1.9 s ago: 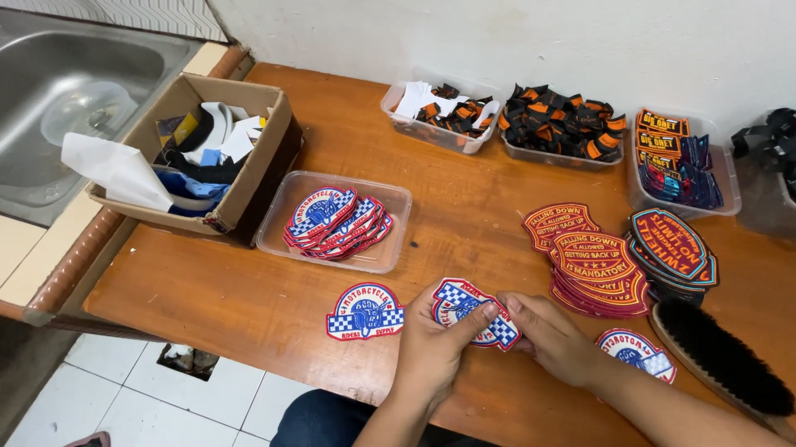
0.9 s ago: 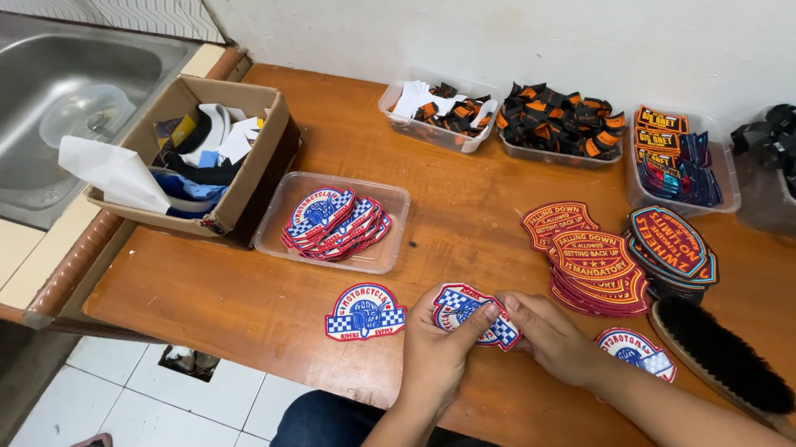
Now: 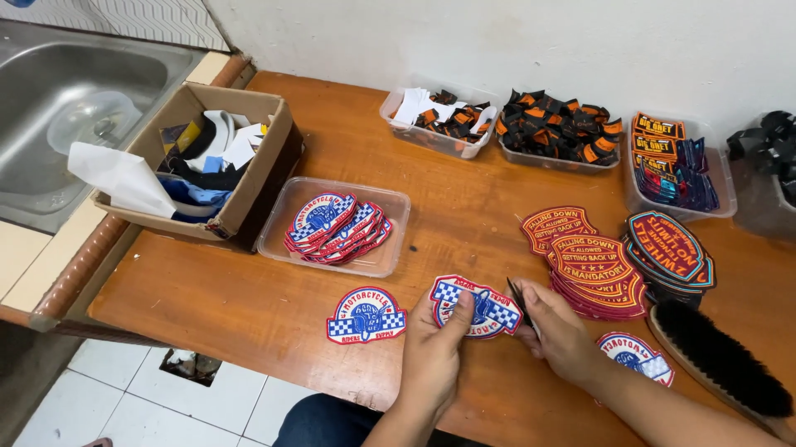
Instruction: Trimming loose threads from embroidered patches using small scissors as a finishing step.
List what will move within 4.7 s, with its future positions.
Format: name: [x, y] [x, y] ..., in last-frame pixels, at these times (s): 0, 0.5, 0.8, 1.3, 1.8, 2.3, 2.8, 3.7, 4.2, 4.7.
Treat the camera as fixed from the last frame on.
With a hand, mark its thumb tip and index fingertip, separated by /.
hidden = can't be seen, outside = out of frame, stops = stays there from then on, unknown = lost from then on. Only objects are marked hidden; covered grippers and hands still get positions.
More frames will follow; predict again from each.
red, white and blue motorcycle patch: [475, 308] [475, 299] [489, 324] [483, 324] [485, 329] [494, 335] stops
small black thread scissors: [522, 307] [546, 286] [547, 295] [521, 312] hidden hidden hidden hidden hidden hidden
left hand: [468, 292]/[476, 297] [456, 290]/[474, 284] [487, 310]/[507, 299] [489, 307]/[471, 306] [473, 298]/[479, 306] [488, 305]/[495, 317] stops
right hand: [524, 288]/[512, 320] [517, 287]/[513, 290] [523, 291]/[512, 296] [526, 287]/[495, 309] [507, 298]/[492, 339] [508, 301]/[483, 333] [506, 301]/[503, 340] [505, 300]/[513, 338] [506, 299]/[492, 339] [505, 300]/[512, 339]

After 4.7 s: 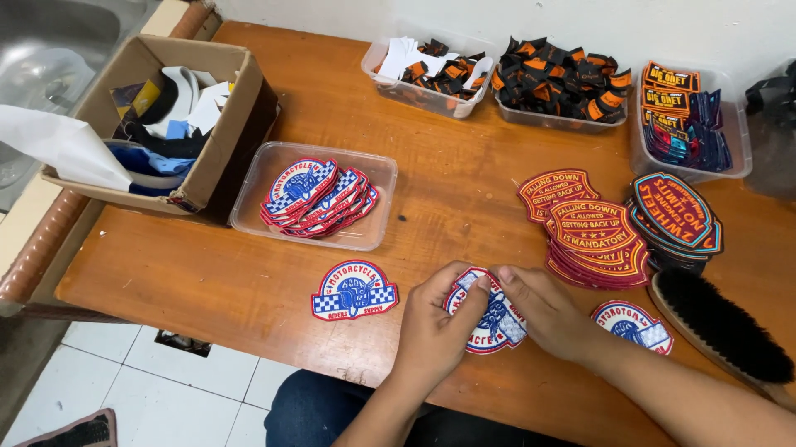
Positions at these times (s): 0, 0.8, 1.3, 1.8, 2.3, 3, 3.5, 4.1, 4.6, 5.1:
red, white and blue motorcycle patch: [486, 310] [486, 309] [471, 315] [468, 325] [466, 321] [474, 307] stops
small black thread scissors: hidden hidden [500, 281] [492, 298] stops
left hand: [487, 280]/[492, 292] [487, 277]/[493, 290] [474, 286]/[487, 277] [471, 303]/[481, 320] [482, 298]/[487, 304] [489, 307]/[493, 297] stops
right hand: [500, 271]/[507, 310] [500, 269]/[512, 308] [506, 267]/[514, 308] [501, 304]/[507, 322] [504, 288]/[511, 315] stops

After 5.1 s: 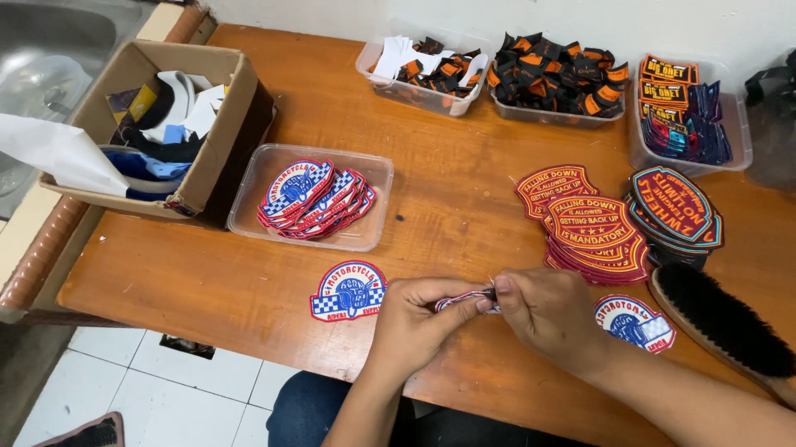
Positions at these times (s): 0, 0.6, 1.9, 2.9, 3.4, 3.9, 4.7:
red, white and blue motorcycle patch: [469, 300] [470, 302] [472, 305] [471, 306] [413, 315] [423, 338] [466, 366]
small black thread scissors: [490, 294] [491, 296] [490, 300] [490, 299] [516, 287] [544, 275] [528, 315]
left hand: [487, 302]/[490, 293] [487, 304]/[490, 295] [488, 306]/[490, 303] [490, 305]/[491, 304] [429, 266]/[417, 289] [393, 265]/[427, 321] [456, 323]/[462, 348]
right hand: [503, 282]/[514, 309] [504, 281]/[516, 310] [500, 285]/[514, 313] [499, 281]/[517, 314] [516, 250]/[492, 250] [495, 285]/[497, 293] [477, 340]/[481, 337]

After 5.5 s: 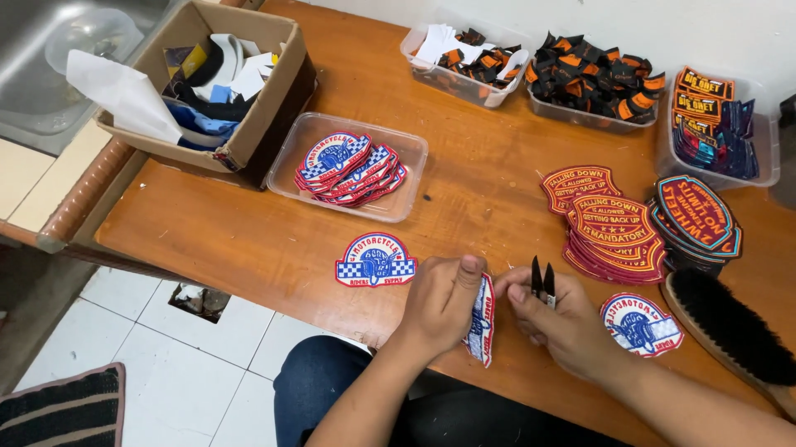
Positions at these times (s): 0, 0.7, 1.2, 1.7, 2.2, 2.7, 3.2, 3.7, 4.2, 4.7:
red, white and blue motorcycle patch: [480, 319] [477, 327] [464, 317] [504, 286] [518, 285] [533, 313] stops
small black thread scissors: [542, 284] [538, 300] [538, 309] [574, 269] [546, 278] [546, 305] [537, 310] stops
left hand: [473, 260]/[464, 302] [468, 255]/[482, 318] [466, 258]/[470, 295] [503, 276]/[519, 269] [515, 286]/[525, 287] [537, 313]/[540, 312] stops
right hand: [512, 288]/[495, 295] [492, 329]/[493, 319] [565, 292]/[508, 305] [601, 278]/[545, 262] [544, 296]/[528, 249] [564, 299]/[549, 289] [552, 290]/[561, 305] [551, 286]/[559, 306] stops

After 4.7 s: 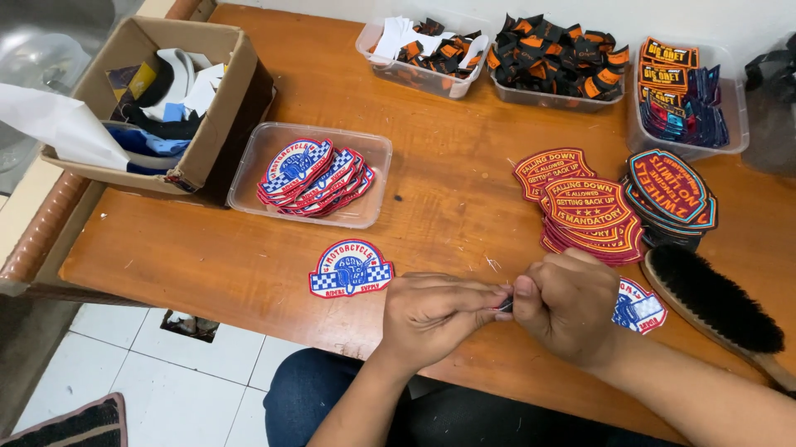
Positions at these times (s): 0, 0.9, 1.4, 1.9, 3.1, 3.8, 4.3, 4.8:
red, white and blue motorcycle patch: [500, 304] [500, 305] [499, 306] [499, 304] [500, 306] [445, 275] [483, 268] [483, 264]
small black thread scissors: [507, 305] [508, 303] [508, 303] [508, 299] hidden [539, 294] [549, 281] [544, 296]
left hand: [507, 308]/[504, 302] [505, 308]/[505, 304] [506, 309]/[505, 302] [503, 308]/[503, 301] [500, 297]/[502, 292] [392, 232]/[411, 243] [474, 269]/[473, 270] [474, 268]/[479, 271]
right hand: [519, 277]/[535, 303] [526, 275]/[532, 298] [525, 275]/[532, 297] [526, 276]/[536, 295] [551, 243]/[539, 268] [478, 293]/[488, 287] [501, 264]/[501, 253] [500, 260]/[495, 257]

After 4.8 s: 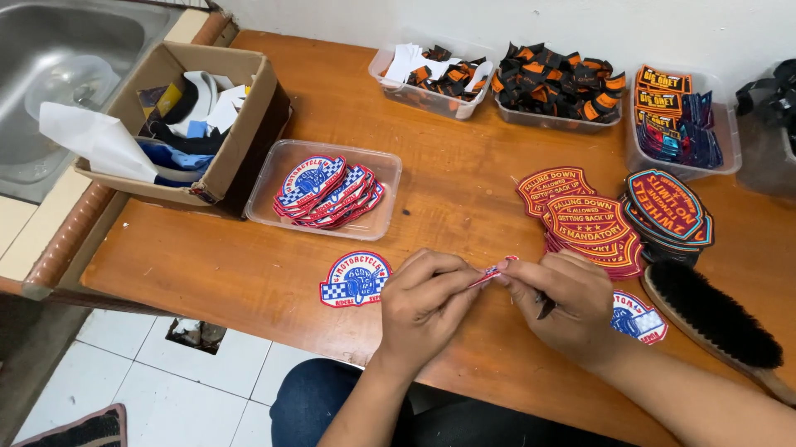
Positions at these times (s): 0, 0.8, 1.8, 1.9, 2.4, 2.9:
red, white and blue motorcycle patch: [488, 273] [475, 281] [489, 274] [491, 291] [489, 312] [489, 321]
small black thread scissors: [546, 304] [576, 257] [554, 279] [552, 288] [519, 291] [515, 297]
left hand: [479, 276]/[485, 279] [486, 277]/[484, 273] [516, 306]/[484, 234] [498, 285]/[500, 256] [488, 286]/[489, 289] [496, 293]/[500, 293]
right hand: [504, 269]/[500, 266] [557, 231]/[532, 239] [509, 264]/[508, 260] [505, 276]/[504, 272] [534, 270]/[507, 308] [516, 266]/[538, 306]

